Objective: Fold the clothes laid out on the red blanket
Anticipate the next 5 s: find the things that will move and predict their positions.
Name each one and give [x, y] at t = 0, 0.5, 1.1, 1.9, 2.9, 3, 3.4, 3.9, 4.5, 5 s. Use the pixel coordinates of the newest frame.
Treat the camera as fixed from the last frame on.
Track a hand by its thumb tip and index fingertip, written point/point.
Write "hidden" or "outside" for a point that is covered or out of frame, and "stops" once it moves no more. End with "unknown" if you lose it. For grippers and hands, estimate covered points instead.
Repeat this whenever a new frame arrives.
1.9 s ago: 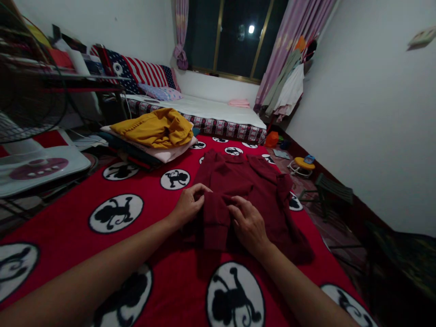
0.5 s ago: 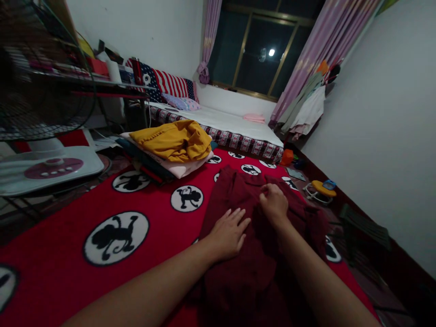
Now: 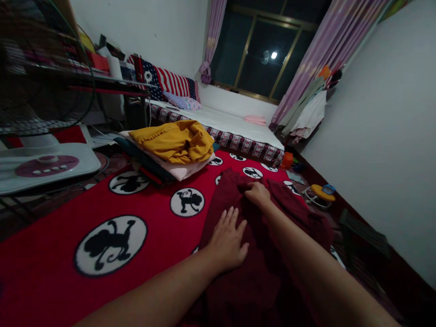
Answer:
maroon sweatshirt: [255, 238] [253, 234] [253, 229] [255, 227] [257, 236] [257, 239] [264, 244] [270, 247] [261, 238] [258, 236]
left hand: [248, 246]/[247, 220] [249, 247]/[248, 222] [249, 248]/[250, 223] [247, 248]/[250, 226] [241, 229]/[243, 222] [238, 225]/[242, 221] [222, 223]/[239, 222] [203, 289]/[226, 291] [234, 225]/[227, 218] [240, 200]/[248, 202]
right hand: [244, 190]/[244, 190] [232, 181]/[241, 179] [231, 170]/[231, 168] [236, 170]/[236, 171] [257, 182]/[253, 179] [263, 200]/[258, 198] [280, 301]/[247, 281] outside/[245, 317] [267, 236]/[266, 228] [271, 221]/[265, 215]

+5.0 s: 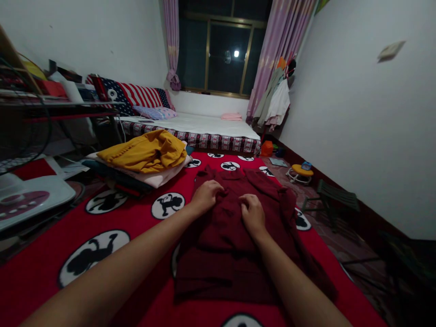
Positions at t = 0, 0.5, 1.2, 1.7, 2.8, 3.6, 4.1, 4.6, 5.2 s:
maroon sweatshirt: [236, 218] [236, 222] [241, 219] [243, 221] [238, 225] [232, 226] [223, 221] stops
left hand: [215, 192]/[223, 191] [216, 178]/[219, 179] [234, 234]/[237, 215] [235, 234]/[237, 214] [223, 214]/[220, 186] [231, 172]/[228, 174] [188, 185]/[188, 185] [227, 183]/[227, 181] [206, 175]/[205, 177]
right hand: [245, 202]/[240, 199] [250, 205]/[249, 200] [266, 197]/[264, 190] unknown

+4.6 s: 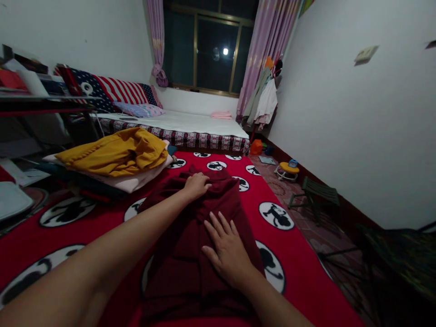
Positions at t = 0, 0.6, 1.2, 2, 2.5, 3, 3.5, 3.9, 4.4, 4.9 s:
maroon sweatshirt: [203, 227] [202, 224] [207, 222] [205, 231] [203, 227] [204, 224] [203, 228] [204, 226] [201, 223] [210, 222]
left hand: [211, 185]/[210, 182] [188, 177]/[187, 179] [196, 261]/[221, 257] [212, 215]/[216, 202] [231, 262]/[233, 231] [216, 253]/[221, 248] [211, 299]/[226, 298] [192, 247]/[201, 239] [179, 209]/[185, 214] [210, 216]/[210, 206]
right hand: [203, 248]/[203, 221] [205, 248]/[204, 226] [270, 243]/[262, 227] [244, 264]/[239, 260] [247, 311]/outside [260, 301]/[246, 261] [254, 273]/[245, 269] [223, 299]/[213, 299] [223, 255]/[216, 238] [230, 218]/[225, 221]

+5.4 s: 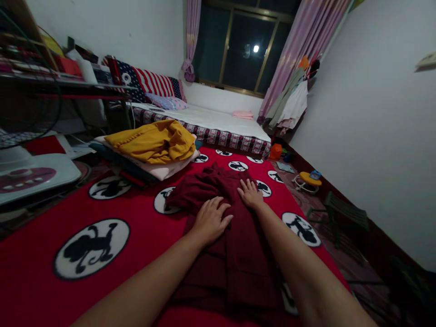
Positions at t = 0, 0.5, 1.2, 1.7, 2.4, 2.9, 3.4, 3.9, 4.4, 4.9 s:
maroon sweatshirt: [230, 223] [225, 219] [221, 217] [220, 220] stops
left hand: [231, 217]/[231, 207] [221, 211]/[227, 209] [173, 184]/[172, 183] [132, 172]/[133, 163] [134, 187]/[132, 188] [122, 208]/[121, 198] [87, 187]/[71, 177] [161, 214]/[172, 210] [130, 205]/[132, 202] [117, 197]/[106, 197]
right hand: [238, 188]/[241, 181] [227, 207]/[229, 197] [229, 207]/[229, 199] [229, 207]/[229, 200] [229, 207]/[229, 201] [230, 207]/[228, 201] [230, 207]/[228, 201] [211, 223]/[208, 222] [211, 218]/[210, 207] [218, 211]/[215, 205]

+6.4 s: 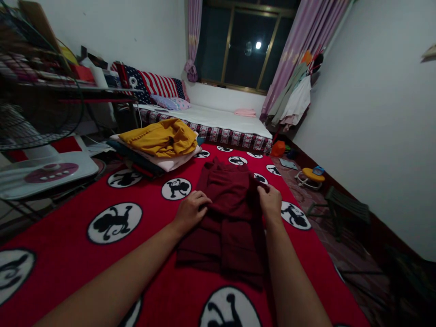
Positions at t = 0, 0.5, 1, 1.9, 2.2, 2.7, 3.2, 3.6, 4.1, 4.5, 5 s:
left hand: [206, 206]/[212, 204] [209, 203]/[213, 204] [228, 221]/[229, 219] [213, 209]/[214, 209] [211, 209]/[211, 208] [203, 202]/[206, 201] [212, 200]/[216, 200] [224, 190]/[227, 181] [223, 186]/[214, 176] stops
right hand: [258, 187]/[257, 188] [300, 179]/[298, 171] unknown

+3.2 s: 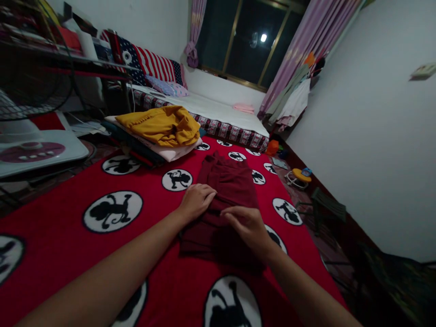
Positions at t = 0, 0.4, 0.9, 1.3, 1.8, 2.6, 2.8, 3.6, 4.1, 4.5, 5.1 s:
maroon sweatshirt: [225, 200] [223, 202] [225, 204] [224, 202] [224, 202] [225, 202] [225, 201] [228, 201] [231, 224] [231, 185] [227, 197]
left hand: [215, 194]/[218, 195] [225, 185]/[228, 176] [224, 180]/[215, 170] [222, 181]/[215, 171] [223, 181]/[217, 172] [221, 180]/[216, 172] [221, 180]/[217, 171] [180, 228]/[201, 221] [187, 247]/[197, 250] [209, 158]/[206, 162] [196, 204]/[201, 196]
right hand: [227, 216]/[221, 217] [226, 185]/[230, 177] [232, 177]/[240, 174] [221, 161]/[224, 159] [225, 166]/[225, 164] [215, 163]/[212, 156] [221, 175]/[218, 167] [263, 232]/[256, 211] [256, 248]/[246, 237] [259, 187]/[255, 188] [259, 210]/[255, 205]

